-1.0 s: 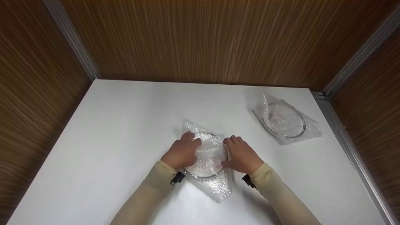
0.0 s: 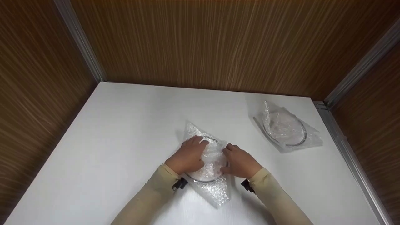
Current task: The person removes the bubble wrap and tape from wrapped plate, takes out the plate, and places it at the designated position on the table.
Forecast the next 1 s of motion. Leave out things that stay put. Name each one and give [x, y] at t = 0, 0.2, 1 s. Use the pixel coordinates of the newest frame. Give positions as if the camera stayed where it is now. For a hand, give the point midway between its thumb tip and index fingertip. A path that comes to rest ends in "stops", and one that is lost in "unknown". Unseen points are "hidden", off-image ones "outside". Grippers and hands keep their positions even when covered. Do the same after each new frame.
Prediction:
left hand: [207, 150] [216, 153] [221, 164]
right hand: [225, 160] [225, 161] [223, 171]

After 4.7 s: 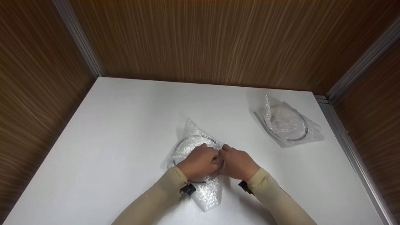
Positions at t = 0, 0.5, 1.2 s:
left hand: [223, 162] [221, 161] [219, 153]

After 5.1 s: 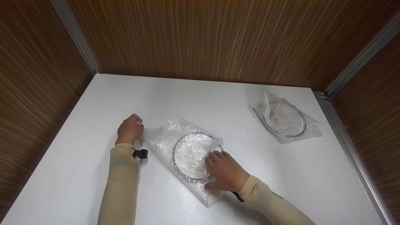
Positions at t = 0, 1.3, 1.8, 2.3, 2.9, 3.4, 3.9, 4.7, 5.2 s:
round plate with dark rim: [198, 156] [198, 156] [198, 156] [199, 156] [201, 155] [204, 153] [208, 151] stops
clear bubble wrap sheet: [191, 156] [190, 157] [190, 157] [191, 157] [194, 156] [197, 154] [199, 153] stops
left hand: [144, 122] [187, 140] [188, 144] [187, 144] [189, 146] [194, 147] [196, 151] [198, 155] [197, 156]
right hand: [209, 171] [209, 168] [205, 171] [207, 173] [211, 171] [217, 165] [222, 158] stops

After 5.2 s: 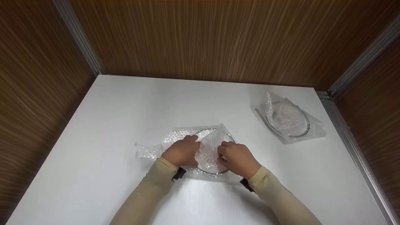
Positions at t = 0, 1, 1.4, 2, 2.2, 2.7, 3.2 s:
right hand: [224, 156] [229, 155] [233, 152] [237, 147] [237, 148] [239, 149] [240, 146]

